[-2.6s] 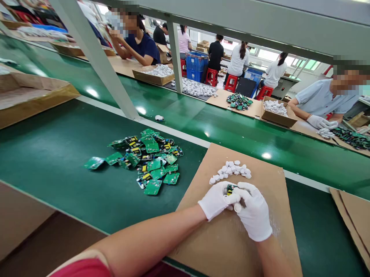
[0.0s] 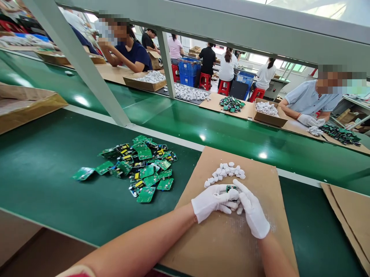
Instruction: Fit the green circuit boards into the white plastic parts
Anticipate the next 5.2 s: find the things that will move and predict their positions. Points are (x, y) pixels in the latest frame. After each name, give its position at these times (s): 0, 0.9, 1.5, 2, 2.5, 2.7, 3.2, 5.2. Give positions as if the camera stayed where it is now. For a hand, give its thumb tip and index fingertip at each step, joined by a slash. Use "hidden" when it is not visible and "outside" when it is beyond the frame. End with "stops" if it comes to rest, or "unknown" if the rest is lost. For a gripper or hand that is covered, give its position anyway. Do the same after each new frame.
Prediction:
left hand: (238, 195)/(240, 199) (237, 192)/(241, 199) (238, 194)/(239, 199) (233, 189)/(236, 196) (236, 193)/(235, 194) stops
right hand: (238, 191)/(234, 181) (236, 190)/(229, 185) (234, 191)/(228, 183) (231, 194)/(228, 184) (229, 199)/(227, 187) (240, 190)/(229, 183) (232, 191)/(225, 188) (240, 186)/(236, 183)

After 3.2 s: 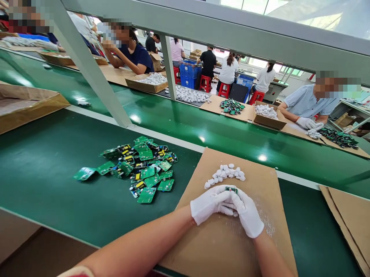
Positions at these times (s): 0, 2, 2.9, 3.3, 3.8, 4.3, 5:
green circuit board: (231, 190) hidden (194, 144) stops
green circuit board: hidden hidden hidden (167, 174) (193, 166) (220, 179) (217, 177)
small white plastic part: (231, 195) hidden (194, 141) stops
small white plastic part: hidden (239, 178) (244, 191) (246, 188) stops
right hand: (232, 192)/(225, 190) (240, 188)/(235, 184) (247, 187)/(242, 194) (234, 203)/(229, 198) (219, 220)/(221, 195) (218, 224)/(223, 191) (234, 200)/(234, 192)

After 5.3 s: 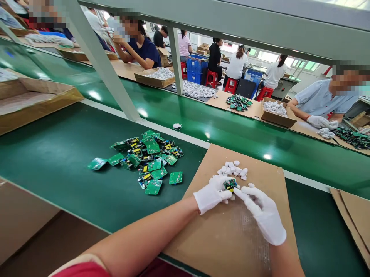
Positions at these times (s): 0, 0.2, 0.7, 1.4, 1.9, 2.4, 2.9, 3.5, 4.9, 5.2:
green circuit board: (230, 185) (231, 185) (232, 189) (231, 189) (232, 188) (236, 189) (236, 195) (236, 193) (237, 190) (236, 188)
left hand: (237, 193)/(238, 187) (238, 197)/(239, 193) (239, 197)/(240, 192) (244, 197)/(242, 200) (241, 193)/(240, 199) (240, 191)/(243, 196) (238, 194)/(243, 192) (242, 194)/(245, 197) (241, 193)/(242, 198) (242, 194)/(244, 201)
right hand: (249, 195)/(244, 192) (244, 196)/(243, 192) (242, 195)/(238, 193) (240, 199)/(232, 196) (237, 199)/(237, 189) (235, 193)/(232, 186) (239, 193)/(235, 182) (240, 192)/(234, 183) (233, 194)/(231, 184) (238, 192)/(231, 184)

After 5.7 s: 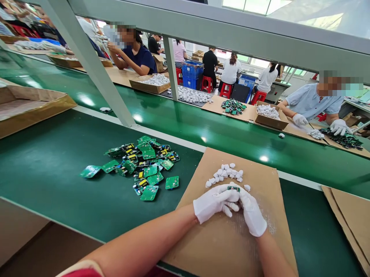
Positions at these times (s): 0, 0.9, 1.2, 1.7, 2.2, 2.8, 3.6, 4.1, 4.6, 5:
green circuit board: (234, 189) (232, 188) (232, 188) (232, 190) (232, 190) (233, 191) (233, 192) (230, 171) (221, 155) (215, 143)
small white plastic part: (234, 195) (233, 194) (232, 193) (231, 196) (232, 196) (232, 196) (231, 194) (225, 170) (219, 153) (214, 141)
small white plastic part: (247, 188) (247, 188) (247, 188) (247, 188) (247, 188) (247, 188) (247, 188) (240, 184) stops
left hand: (238, 192)/(241, 197) (235, 192)/(236, 197) (235, 191)/(236, 196) (240, 197)/(240, 199) (240, 193)/(239, 198) (239, 195)/(241, 198) (234, 191)/(237, 191) (231, 168)/(230, 160) (223, 143)/(220, 140) (216, 153)/(218, 148)
right hand: (238, 191)/(228, 185) (229, 199)/(226, 192) (231, 198)/(227, 191) (236, 191)/(226, 188) (235, 191)/(226, 187) (232, 195)/(226, 187) (236, 197)/(236, 178) (242, 188)/(238, 180) (240, 188)/(236, 183) (240, 188)/(237, 184)

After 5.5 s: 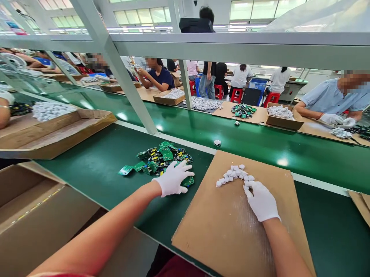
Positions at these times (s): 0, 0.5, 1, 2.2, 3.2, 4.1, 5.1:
green circuit board: (187, 182) (235, 185) (236, 189) stops
small white plastic part: (247, 186) (249, 186) (251, 185) hidden hidden (254, 194) (241, 191)
left hand: (184, 190)/(193, 176) (234, 184)/(240, 184) (234, 183)/(242, 187) (236, 184)/(242, 187) (237, 188)/(242, 190) (238, 186)/(244, 184) (239, 189)/(243, 185)
right hand: (248, 189)/(244, 186) (256, 187)/(255, 175) (251, 189)/(249, 182) (266, 183)/(262, 182) (259, 188)/(260, 178) (256, 189)/(252, 187) (246, 193)/(243, 194)

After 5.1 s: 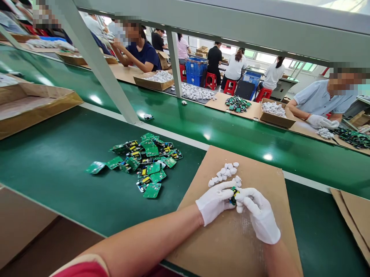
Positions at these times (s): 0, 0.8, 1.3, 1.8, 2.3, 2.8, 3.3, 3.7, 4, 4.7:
green circuit board: (234, 195) (232, 185) (231, 188) (232, 191) (232, 187) (230, 188) (233, 190) (238, 192) (236, 193) (232, 191)
small white plastic part: (239, 195) (240, 192) (237, 192) (238, 191) (237, 191) (235, 190) (232, 195) (235, 196) (234, 198) (231, 196)
left hand: (236, 192)/(240, 187) (236, 192)/(237, 179) (236, 195)/(239, 182) (235, 195)/(239, 186) (237, 192)/(241, 182) (237, 191)/(242, 189) (241, 195)/(241, 195) (236, 193)/(240, 196) stops
right hand: (243, 197)/(240, 198) (242, 197)/(244, 191) (241, 198)/(238, 191) (240, 195)/(240, 193) (239, 196)/(239, 189) (240, 196)/(233, 189) (236, 195)/(244, 174) (233, 196)/(235, 180) (232, 197)/(233, 182) (236, 192)/(229, 186)

